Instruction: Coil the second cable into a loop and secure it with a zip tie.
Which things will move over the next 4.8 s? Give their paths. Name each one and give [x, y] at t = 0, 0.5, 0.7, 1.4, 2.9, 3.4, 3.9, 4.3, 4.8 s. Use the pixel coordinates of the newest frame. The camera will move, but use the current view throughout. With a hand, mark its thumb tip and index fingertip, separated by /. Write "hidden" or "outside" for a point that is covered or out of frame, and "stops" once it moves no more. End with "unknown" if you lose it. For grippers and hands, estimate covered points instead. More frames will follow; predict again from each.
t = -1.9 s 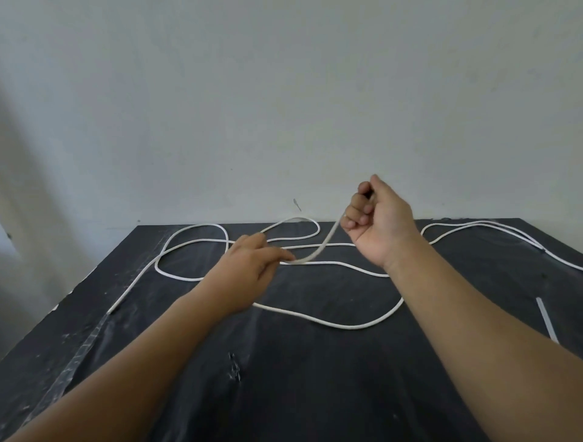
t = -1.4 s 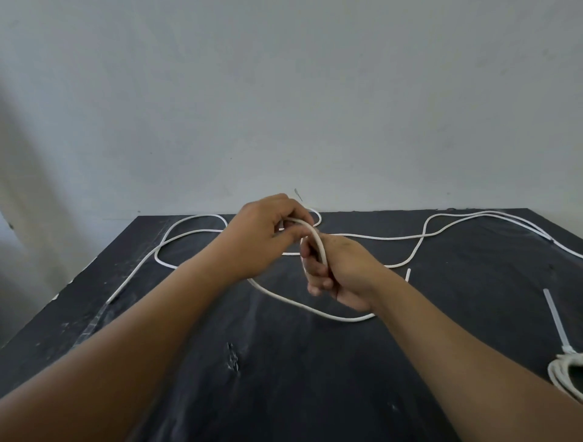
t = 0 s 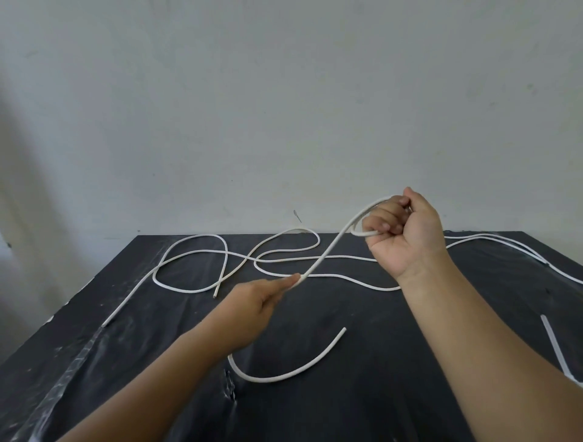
off-white cable: [342, 233] [344, 272] [323, 276] [294, 294] [263, 252] [293, 288] [298, 290] [305, 276] [345, 312]
left hand: [280, 291]/[303, 270] [294, 279]/[312, 276] [300, 263]/[304, 263] [292, 240]/[292, 252] [243, 215]/[250, 238] [282, 255]/[293, 282] [290, 257]/[308, 280] [292, 255]/[317, 268] [329, 270]/[334, 297]
right hand: [399, 191]/[403, 205] [359, 191]/[358, 207] [318, 231]/[317, 255] [312, 244]/[321, 280] [321, 295]/[336, 312] [324, 252]/[312, 245] [296, 265]/[291, 258] [292, 284]/[291, 259] [367, 271]/[365, 246]

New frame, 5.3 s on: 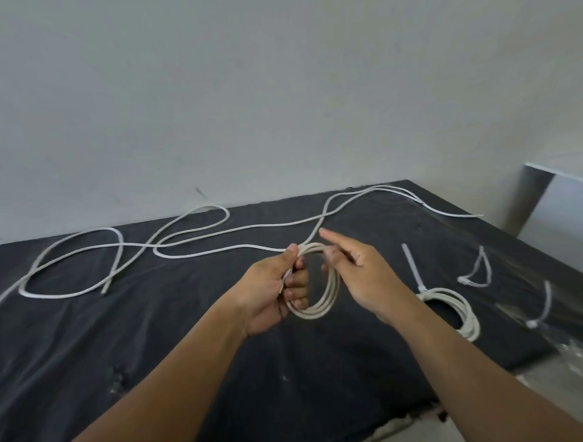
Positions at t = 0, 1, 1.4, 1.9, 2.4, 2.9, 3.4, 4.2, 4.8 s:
off-white cable: [312, 281] [366, 293] [356, 278] [295, 263] [238, 271] [202, 290] [189, 282] [178, 292] [193, 295]
white zip tie: [486, 276] [472, 283] [478, 253] [333, 247] [214, 244] [187, 254] [182, 254] [166, 272] [170, 258]
left hand: [298, 244]/[300, 268] [348, 275]/[357, 276] [328, 259]/[345, 256] [269, 245]/[277, 245] [223, 252]/[225, 249] [199, 268]/[209, 245] [192, 265]/[206, 250] [177, 263]/[174, 264] [191, 270]/[184, 275]
right hand: [327, 248]/[315, 230] [470, 286]/[474, 291] [477, 251]/[477, 255] [355, 227]/[362, 233] [239, 271]/[245, 266] [203, 256]/[208, 255] [199, 250]/[205, 248] [184, 262]/[185, 262] [181, 229]/[189, 235]

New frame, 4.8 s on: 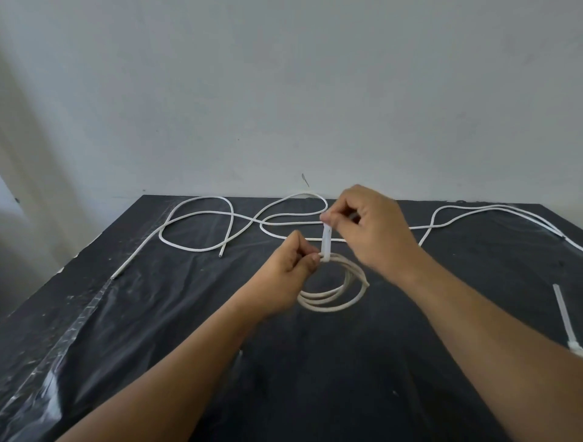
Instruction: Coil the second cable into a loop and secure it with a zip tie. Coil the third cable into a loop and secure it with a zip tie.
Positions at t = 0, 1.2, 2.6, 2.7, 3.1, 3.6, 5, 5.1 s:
off-white cable: [332, 283] [348, 276] [447, 294] [493, 308] outside outside stops
white cable: [310, 222] [310, 222] [310, 222] [310, 222] [310, 222] [310, 222] [256, 211] [259, 211]
white zip tie: [326, 242] [343, 233] [439, 229] [481, 240] outside outside stops
left hand: [316, 255]/[312, 259] [330, 246]/[328, 252] [423, 253]/[427, 261] [466, 265]/[472, 271] [490, 364]/[485, 343] [406, 318]/[421, 311] [174, 259]/[181, 242] [191, 266]/[197, 253]
right hand: [322, 214]/[329, 222] [347, 199]/[346, 208] [469, 271]/[447, 255] [522, 278]/[495, 268] outside [472, 305]/[470, 280] [179, 218]/[176, 222] [185, 220]/[177, 226]

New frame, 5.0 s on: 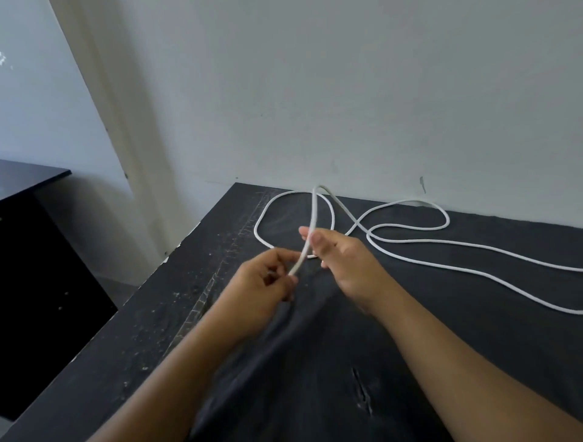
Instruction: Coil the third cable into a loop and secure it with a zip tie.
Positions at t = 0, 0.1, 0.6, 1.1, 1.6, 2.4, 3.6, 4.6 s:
white cable: [346, 211] [352, 214] [381, 257] [457, 249] [460, 308] [430, 316] [431, 316] [467, 275]
left hand: [292, 278]/[305, 261] [314, 293]/[328, 282] [402, 245]/[405, 245] [465, 297]/[458, 297] [505, 360]/[514, 343] [496, 294]/[492, 309] [486, 236]/[503, 265] [492, 304]/[501, 305]
right hand: [308, 233]/[295, 232] [316, 236]/[303, 242] [433, 320]/[403, 319] outside outside [581, 322]/outside outside/[503, 357] outside

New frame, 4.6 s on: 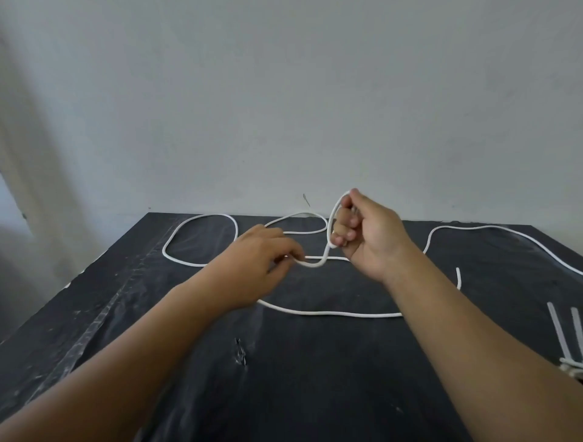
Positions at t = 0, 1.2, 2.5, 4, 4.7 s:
white cable: [323, 257] [294, 277] [320, 278] [302, 246] [240, 223]
left hand: [292, 256]/[303, 258] [288, 224]/[293, 238] [304, 280]/[320, 283] [284, 201]/[288, 229] [217, 182]/[225, 208]
right hand: [349, 193]/[346, 206] [311, 228]/[317, 261] [311, 241]/[308, 248] [353, 200]/[334, 206] [311, 282]/[333, 302]

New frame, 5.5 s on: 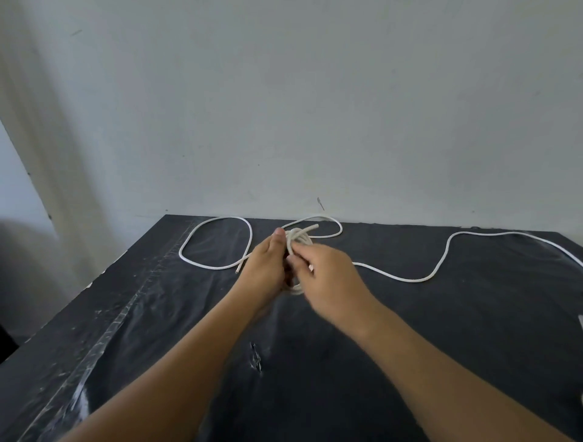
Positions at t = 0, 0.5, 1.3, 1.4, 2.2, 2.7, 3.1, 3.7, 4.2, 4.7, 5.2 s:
white cable: [297, 258] [288, 251] [312, 265] [313, 263] [311, 263] [323, 264] [325, 276] [349, 299] [383, 326] [501, 347] [540, 361]
left hand: [281, 229]/[303, 249] [260, 220]/[273, 239] [284, 232]/[300, 251] [287, 233]/[301, 252] [285, 225]/[299, 246] [300, 237]/[312, 255] [309, 259]/[320, 246] [329, 288]/[343, 265] [368, 283]/[376, 297] [473, 296]/[486, 318] [508, 312]/[523, 334]
right hand: [291, 255]/[284, 250] [284, 292]/[270, 274] [338, 252]/[325, 250] [339, 250]/[324, 246] [322, 274]/[319, 265] [330, 258]/[343, 237] [342, 254]/[339, 233] [350, 276]/[348, 269] [376, 296]/[389, 288] outside outside

